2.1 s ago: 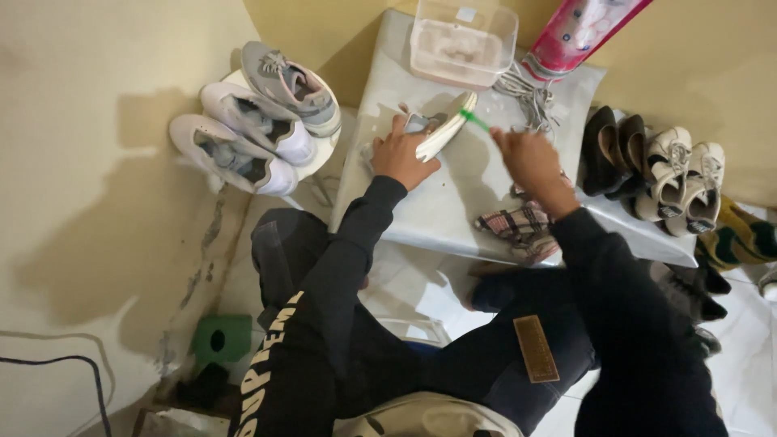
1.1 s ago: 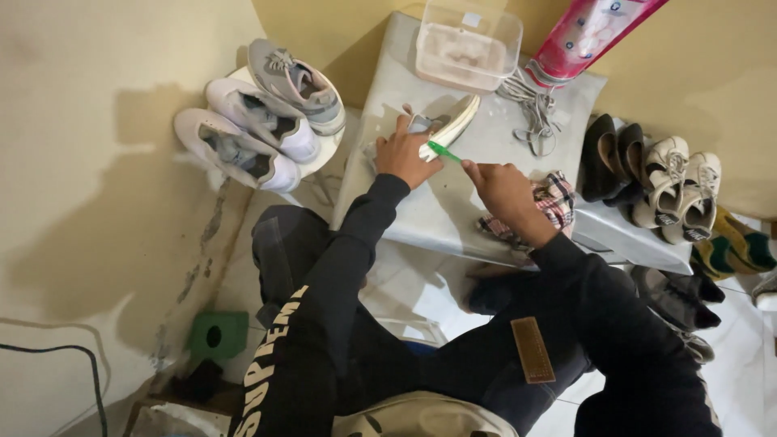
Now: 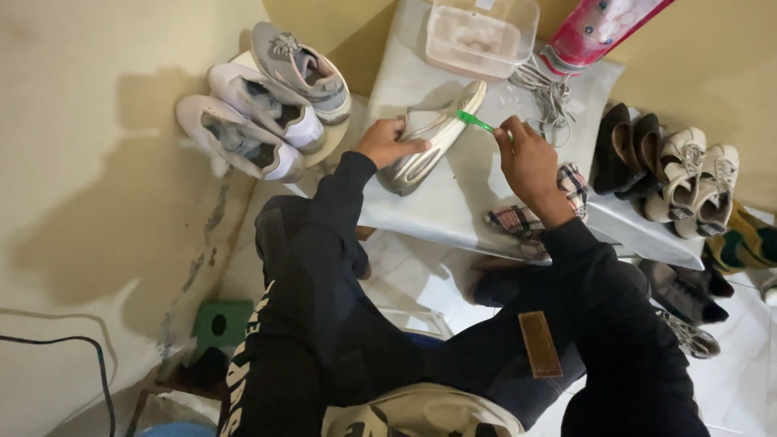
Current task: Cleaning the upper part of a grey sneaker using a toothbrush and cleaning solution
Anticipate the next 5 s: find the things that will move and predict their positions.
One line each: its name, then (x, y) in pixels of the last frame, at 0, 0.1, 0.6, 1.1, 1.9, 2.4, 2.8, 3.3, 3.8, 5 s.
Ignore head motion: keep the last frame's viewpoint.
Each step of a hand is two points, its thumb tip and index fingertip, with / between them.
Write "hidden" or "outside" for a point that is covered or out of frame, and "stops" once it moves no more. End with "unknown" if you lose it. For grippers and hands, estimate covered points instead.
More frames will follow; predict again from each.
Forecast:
grey sneaker with white sole: (432, 136) (433, 138) (440, 136) (445, 138) (457, 140) (461, 140) (458, 139) (460, 141) (461, 143) (455, 138)
green toothbrush: (484, 126) (482, 125) (466, 146) (443, 179) (467, 184) (467, 172) (483, 158) (472, 174) (465, 179) (495, 139)
left hand: (423, 144)/(407, 144) (430, 145)/(414, 142) (427, 139)/(416, 146) (433, 144)/(418, 149) (447, 150)/(436, 152) (452, 151)/(441, 152) (449, 149)/(437, 154) (451, 153)/(444, 152) (455, 155)/(447, 151) (444, 149)/(435, 150)
right hand: (497, 129)/(504, 132) (497, 129)/(500, 132) (483, 158)/(477, 154) (466, 186)/(454, 181) (477, 183)/(499, 192) (473, 171)/(499, 177) (487, 156)/(511, 163) (478, 174)/(500, 175) (469, 179)/(490, 178) (511, 145)/(513, 140)

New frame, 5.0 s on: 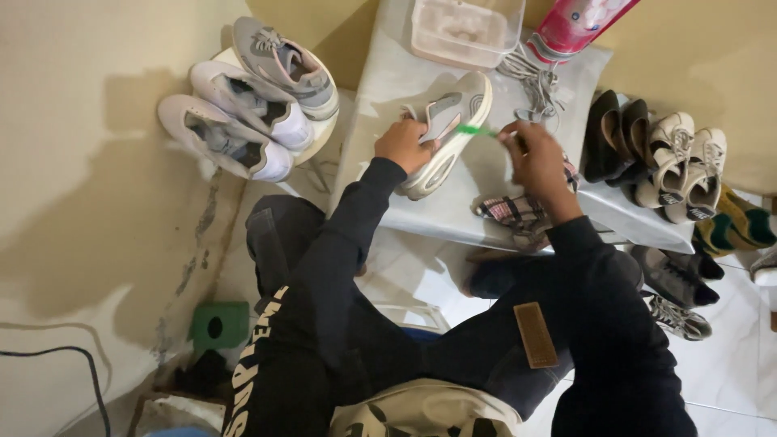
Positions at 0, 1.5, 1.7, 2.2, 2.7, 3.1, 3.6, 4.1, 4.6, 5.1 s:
grey sneaker with white sole: (444, 132) (438, 130) (435, 117) (403, 102) (412, 113) (412, 114) (414, 112) (422, 120) stops
green toothbrush: (484, 132) (475, 119) (454, 149) (474, 126) (471, 127) (471, 128) (483, 115) (456, 136) (444, 134) (486, 41)
left hand: (434, 144)/(425, 145) (423, 137)/(414, 143) (426, 128)/(418, 135) (417, 121)/(413, 119) (436, 132)/(433, 106) (434, 135)/(422, 102) (431, 133)/(427, 117) (424, 119)/(414, 96) (418, 114)/(403, 118) (411, 117)/(407, 98)
right hand: (501, 138)/(503, 132) (489, 126)/(496, 128) (466, 153)/(465, 149) (479, 144)/(485, 143) (473, 146)/(485, 140) (470, 149)/(487, 145) (489, 138)/(496, 132) (464, 144)/(467, 149) (458, 136)/(464, 144) (504, 58)/(509, 53)

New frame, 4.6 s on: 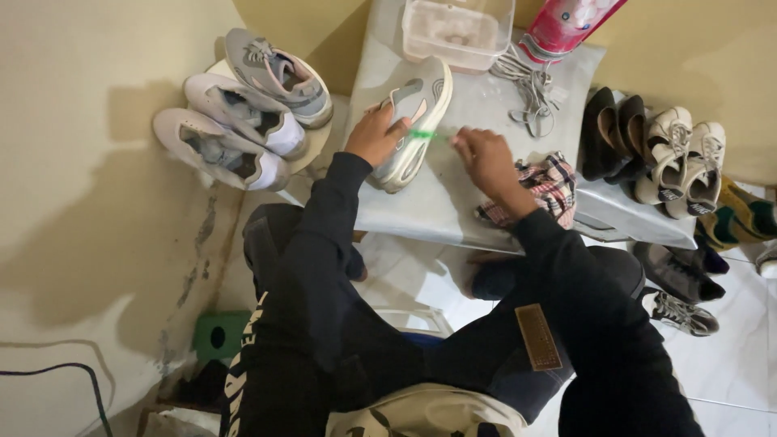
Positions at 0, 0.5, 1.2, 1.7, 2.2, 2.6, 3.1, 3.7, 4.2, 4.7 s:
green toothbrush: (438, 137) (477, 43) (476, 46) (501, 27) (449, 118) (428, 149) (451, 111) (436, 136) (440, 144) (440, 129)
left hand: (411, 118)/(397, 122) (404, 122)/(400, 103) (399, 126)/(395, 132) (426, 126)/(394, 110) (429, 120)/(405, 99) (407, 113)/(394, 118) stops
right hand: (452, 139)/(459, 147) (496, 60)/(500, 55) (491, 37)/(487, 38) (520, 33)/(522, 55) (467, 120)/(481, 134) (442, 148)/(461, 159) (460, 117)/(472, 134) (446, 145)/(453, 154) (450, 148)/(460, 156) (450, 132)/(467, 148)

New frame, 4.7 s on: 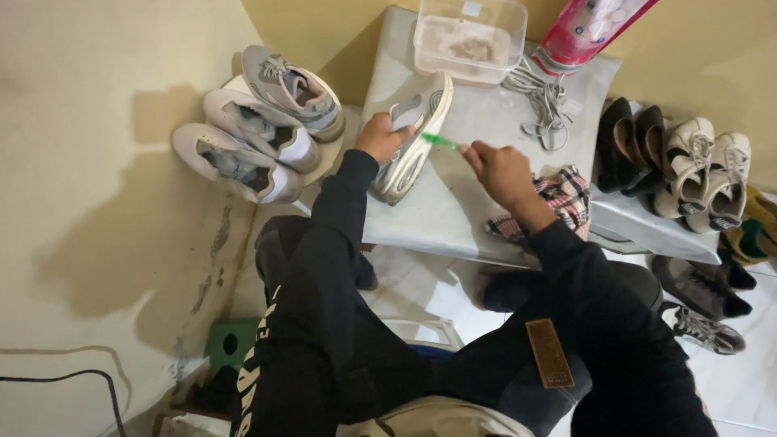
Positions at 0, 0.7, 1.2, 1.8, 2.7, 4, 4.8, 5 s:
grey sneaker with white sole: (410, 137) (420, 137) (422, 140) (425, 141) (428, 143) (423, 139) (429, 143) (428, 144)
green toothbrush: (452, 144) (448, 151) (445, 156) (442, 161) (463, 141) (456, 138) (440, 159) (451, 141)
left hand: (414, 126)/(401, 129) (424, 121)/(413, 131) (422, 118)/(414, 138) (426, 121)/(415, 136) (429, 122)/(418, 139) (428, 119)/(420, 129) stops
right hand: (462, 148)/(478, 163) (462, 158)/(476, 172) (462, 161)/(476, 175) (453, 164)/(464, 183) (475, 145)/(488, 167) (469, 141)/(489, 156) (453, 153)/(468, 158) (466, 138)/(479, 143)

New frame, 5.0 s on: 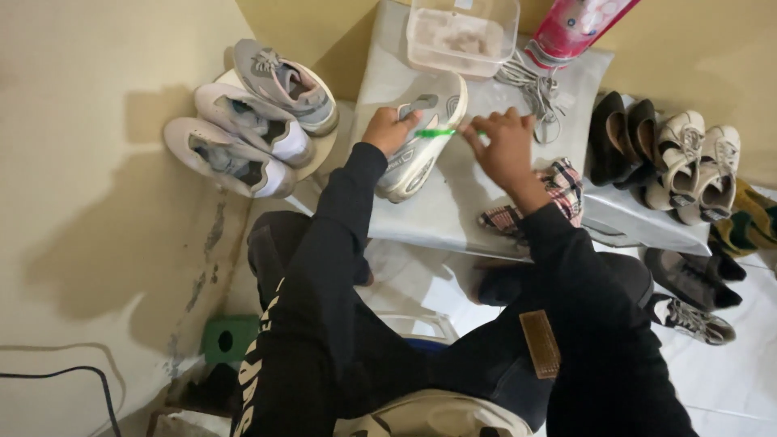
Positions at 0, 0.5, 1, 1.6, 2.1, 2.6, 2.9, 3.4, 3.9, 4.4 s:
grey sneaker with white sole: (422, 136) (421, 136) (421, 135) (421, 133) (418, 130) (422, 132) (416, 131) stops
green toothbrush: (446, 132) (441, 142) (432, 153) (456, 122) (486, 102) (430, 165) (444, 143) (436, 148) (444, 136) (434, 153)
left hand: (421, 108)/(411, 126) (421, 110)/(413, 128) (419, 110)/(419, 119) (415, 110)/(416, 121) (415, 104)/(413, 119) (413, 101)/(413, 120) (429, 113)/(417, 114) (417, 108)/(405, 103) stops
right hand: (461, 129)/(473, 134) (454, 144)/(463, 145) (444, 146)/(459, 153) (471, 121)/(487, 132) (498, 104)/(509, 128) (445, 159)/(459, 172) (461, 145)/(473, 164) (451, 155)/(460, 163) (457, 147)/(466, 157) (450, 160)/(465, 178)

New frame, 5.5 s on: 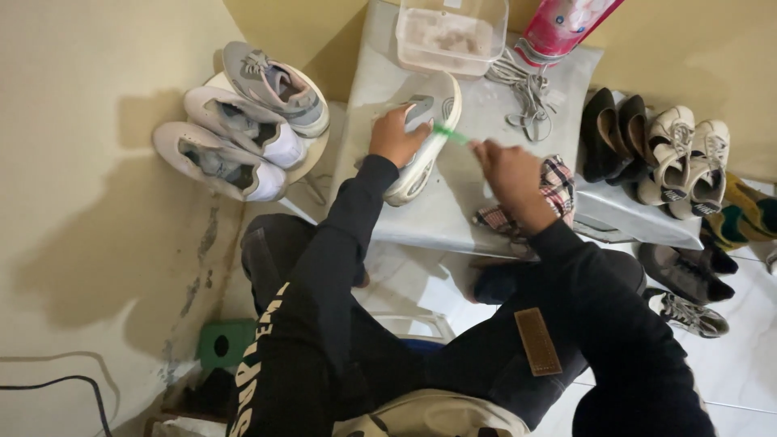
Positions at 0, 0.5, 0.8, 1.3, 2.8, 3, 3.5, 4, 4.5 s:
green toothbrush: (459, 137) (497, 40) (483, 52) (484, 62) (501, 50) (497, 49) (469, 147) (475, 137) (476, 126)
left hand: (430, 119)/(418, 107) (424, 164)/(426, 155) (407, 158)/(423, 143) (434, 146)/(437, 145) (430, 144)/(428, 138) (430, 142)/(428, 135) (429, 132)/(426, 124) (400, 155)/(391, 130) (427, 134)/(414, 134)
right hand: (472, 145)/(486, 159) (525, 45)/(517, 35) (500, 48)/(493, 46) (501, 62)/(490, 55) (515, 70)/(509, 79) (512, 72)/(505, 86) (477, 142)/(495, 153) (484, 133)/(497, 159) (489, 131)/(491, 158)

